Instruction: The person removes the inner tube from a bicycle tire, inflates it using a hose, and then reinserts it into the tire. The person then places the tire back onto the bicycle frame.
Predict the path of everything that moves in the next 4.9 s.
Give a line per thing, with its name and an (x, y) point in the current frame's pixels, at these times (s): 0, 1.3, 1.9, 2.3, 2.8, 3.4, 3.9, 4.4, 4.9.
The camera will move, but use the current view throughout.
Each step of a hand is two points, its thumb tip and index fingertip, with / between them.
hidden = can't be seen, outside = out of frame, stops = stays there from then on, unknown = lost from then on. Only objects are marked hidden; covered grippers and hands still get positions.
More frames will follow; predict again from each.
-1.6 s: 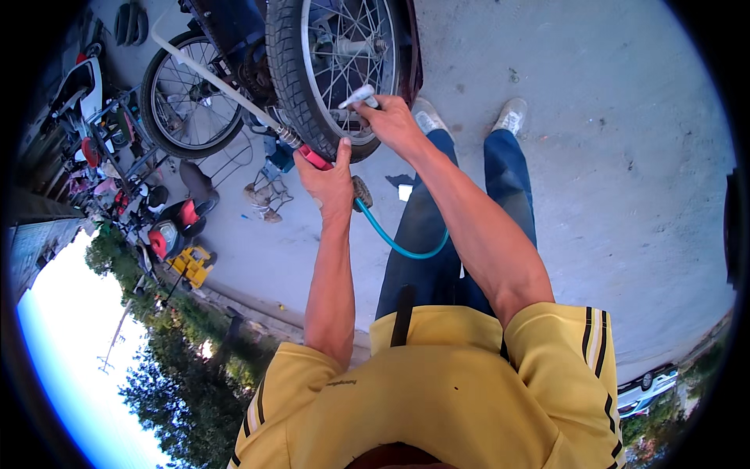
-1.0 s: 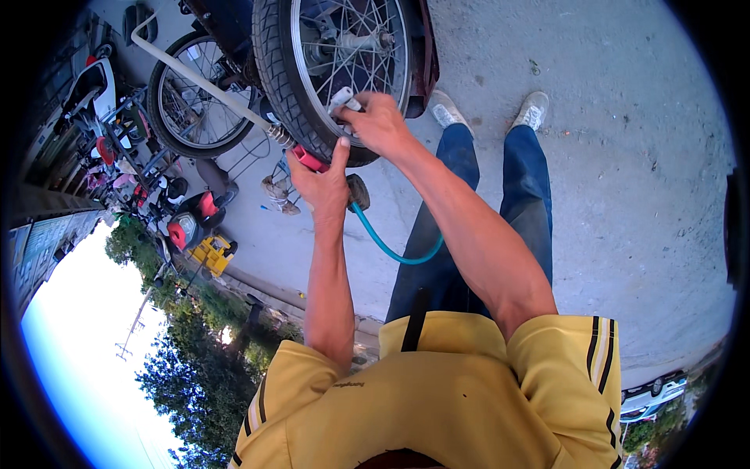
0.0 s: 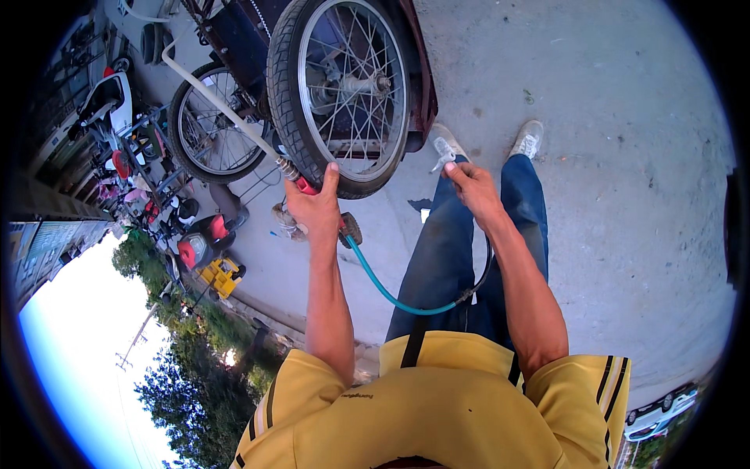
red tire inflator gun with teal hose: (305, 185) (213, 59) (236, 45) stops
spoked tricycle wheel with black tire: (343, 91) (195, 175) (347, 101) (371, 86) (339, 99) (353, 99) (348, 98) (338, 112) (337, 113)
left hand: (332, 162)/(312, 160) (188, 55)/(196, 45) (357, 219)/(363, 207) (348, 222)/(337, 205) (369, 161)/(319, 153) (393, 177)/(366, 168) (390, 191)/(367, 181) (385, 188)/(355, 182) (350, 109)/(307, 107)
right hand: (447, 165)/(445, 181) (114, 108)/(137, 57) (299, 37)/outside (382, 201)/(389, 160) (331, 96)/(313, 73) (313, 113)/(319, 104) (319, 142)/(323, 136) (309, 112)/(314, 105) (298, 49)/(316, 41)

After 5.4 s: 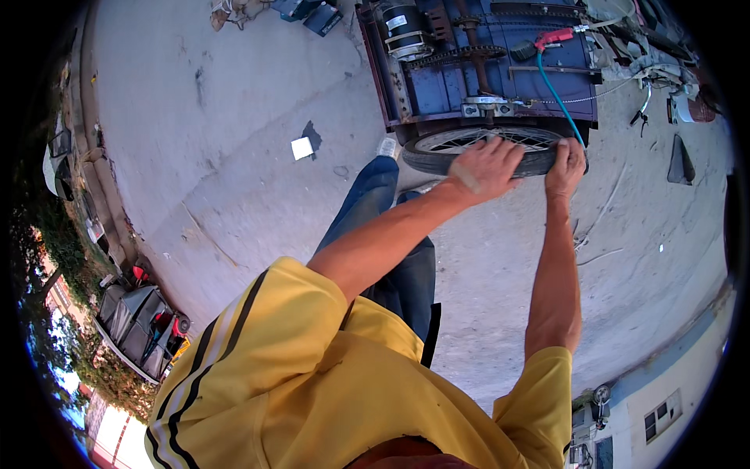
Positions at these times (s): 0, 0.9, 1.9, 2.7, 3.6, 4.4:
left hand: (519, 184)/(518, 150) (455, 182)/(457, 154) (457, 183)/(462, 157) (430, 190)/(433, 148) (310, 230)/(305, 220) (317, 238)/(312, 228)
right hand: (563, 141)/(555, 147) (491, 141)/(503, 154) (499, 145)/(510, 156) (470, 149)/(481, 157) (483, 141)/(492, 150) (505, 134)/(515, 143)

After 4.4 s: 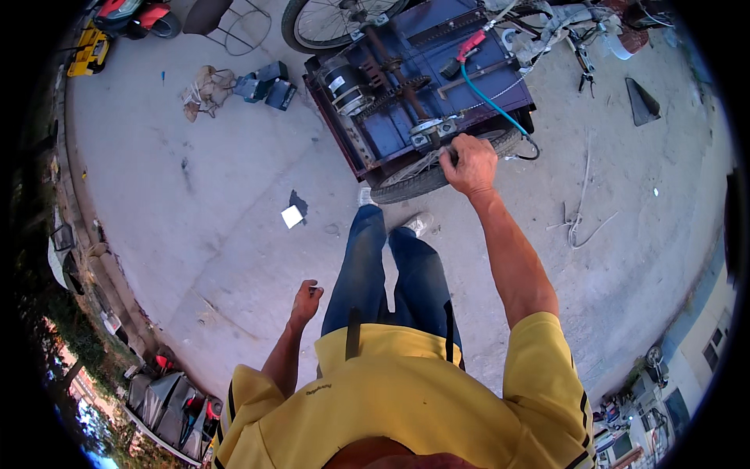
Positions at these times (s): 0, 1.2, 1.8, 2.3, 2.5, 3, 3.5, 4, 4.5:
left hand: (320, 287)/(315, 280) (311, 279)/(306, 274) (399, 217)/(383, 184) (435, 198)/(429, 178) (448, 197)/(443, 175) (357, 219)/(354, 202) (301, 284)/(298, 280) (314, 314)/(315, 311) (317, 312)/(313, 309)
right hand: (446, 148)/(457, 152) (468, 138)/(476, 144) (443, 154)/(453, 157) (445, 155)/(460, 161) (462, 146)/(474, 154) (363, 209)/(365, 204) (538, 144)/(547, 137) (531, 140)/(534, 137) (453, 149)/(462, 124)

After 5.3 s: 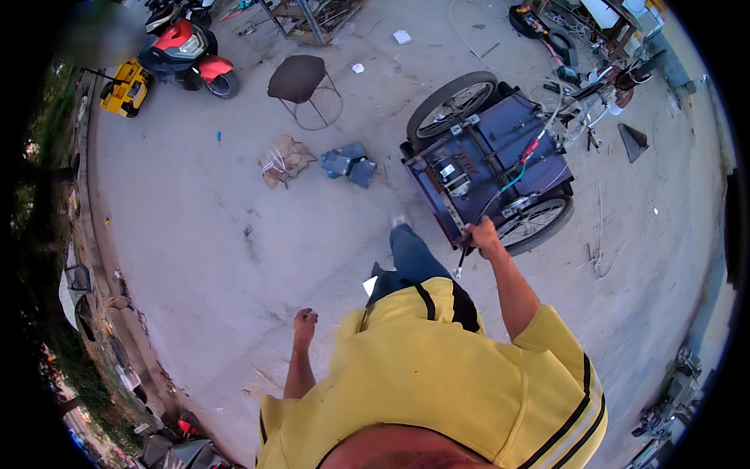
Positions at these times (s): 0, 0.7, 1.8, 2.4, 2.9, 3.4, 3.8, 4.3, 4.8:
spoked tricycle wheel with black tire: (452, 109) (452, 109) (452, 109) (452, 109) (458, 112) (463, 121) (466, 102) (459, 98) (459, 108)
stool with dark seat and wire legs: (301, 86) (301, 86) (301, 86) (300, 81) (299, 78) (281, 91) (334, 100) (381, 89) (381, 88)
left hand: (312, 314)/(313, 312) (279, 265)/(282, 267) (280, 34)/(282, 37) (258, 33)/(259, 34) (309, 82)/(311, 80) (297, 94)/(295, 95) (327, 62)/(325, 64) (370, 61)/(371, 64) (422, 28)/(425, 31)
right hand: (467, 225)/(471, 221) (453, 132)/(450, 133) (501, 126)/(508, 131) (482, 132)/(489, 148) (470, 110)/(483, 123) (487, 114)/(500, 136) (469, 105)/(477, 115) (451, 113)/(453, 121) (430, 126)/(433, 139)

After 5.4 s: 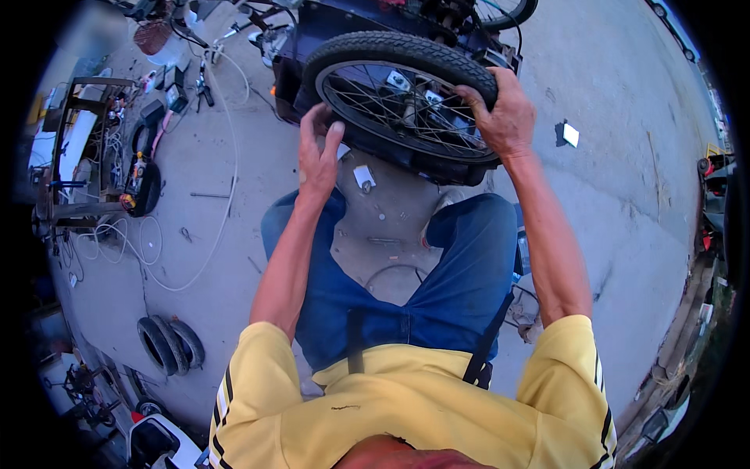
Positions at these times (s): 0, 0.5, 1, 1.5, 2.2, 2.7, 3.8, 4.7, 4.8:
spoked tricycle wheel with black tire: (404, 96) (409, 101) (407, 106) (407, 105) (403, 102) (407, 97) (407, 113) (412, 117) (406, 119)
left hand: (334, 126)/(319, 108) (349, 78)/(308, 57) (330, 74)/(304, 58) (303, 90)/(282, 78) (307, 97)/(290, 85) (313, 89)/(297, 74) (308, 85)/(294, 73) (290, 79)/(274, 65) (290, 49)/(274, 33)
right hand: (456, 88)/(485, 74) (485, 108)/(506, 97) (480, 105)/(501, 88) (504, 137)/(523, 121) (525, 148)/(543, 135) (493, 106)/(509, 93) (497, 149)/(515, 139) (542, 148)/(518, 129) (545, 146)/(514, 131)

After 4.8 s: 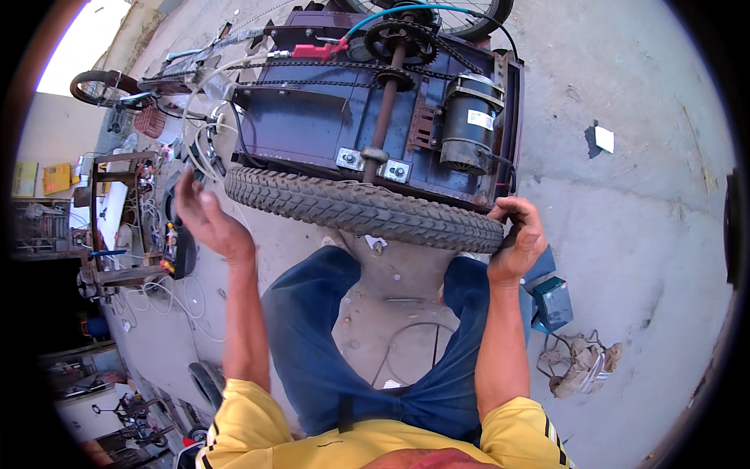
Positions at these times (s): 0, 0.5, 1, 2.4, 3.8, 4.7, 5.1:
spoked tricycle wheel with black tire: (366, 209) (359, 221) (363, 228) (358, 225) (358, 229) (371, 218) (359, 206)
left hand: (204, 187)/(189, 170) (396, 30)/(403, 14) (395, 41)/(400, 26) (400, 45)/(384, 53) (381, 46)/(373, 54) (346, 242)/(332, 154) (250, 202)/(241, 162)
right hand: (539, 231)/(503, 201) (495, 193)/(474, 209) (490, 192)/(476, 210) (488, 190)/(473, 209) (479, 192)/(472, 208) (486, 198)/(482, 204) (462, 239)/(488, 186)

